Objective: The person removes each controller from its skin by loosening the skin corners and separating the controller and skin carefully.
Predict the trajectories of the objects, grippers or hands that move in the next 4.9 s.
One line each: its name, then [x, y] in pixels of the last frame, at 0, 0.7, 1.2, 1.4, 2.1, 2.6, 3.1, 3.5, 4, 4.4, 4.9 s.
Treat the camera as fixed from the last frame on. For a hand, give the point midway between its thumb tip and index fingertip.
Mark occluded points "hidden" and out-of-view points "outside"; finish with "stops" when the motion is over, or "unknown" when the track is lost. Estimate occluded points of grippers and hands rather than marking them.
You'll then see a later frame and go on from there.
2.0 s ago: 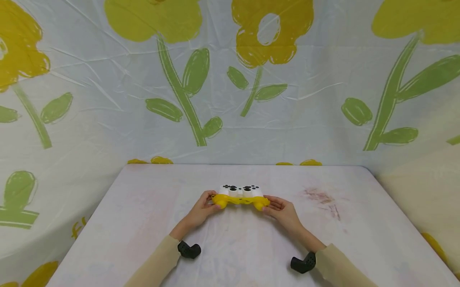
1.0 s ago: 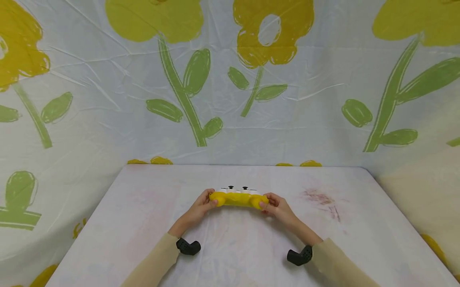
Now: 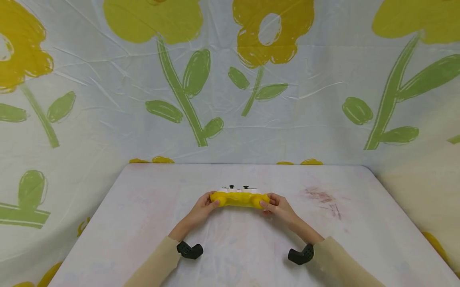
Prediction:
yellow silicone controller skin: [239, 199] [238, 200] [236, 201] [236, 200] [237, 201] [237, 202] [236, 203] [236, 204] stops
left hand: [227, 196] [224, 197] [223, 199] [224, 197] [224, 202] [224, 202] [223, 204] [223, 205] [219, 208] stops
right hand: [267, 201] [265, 204] [264, 206] [265, 203] [265, 203] [266, 206] [265, 207] [265, 207] [262, 210] stops

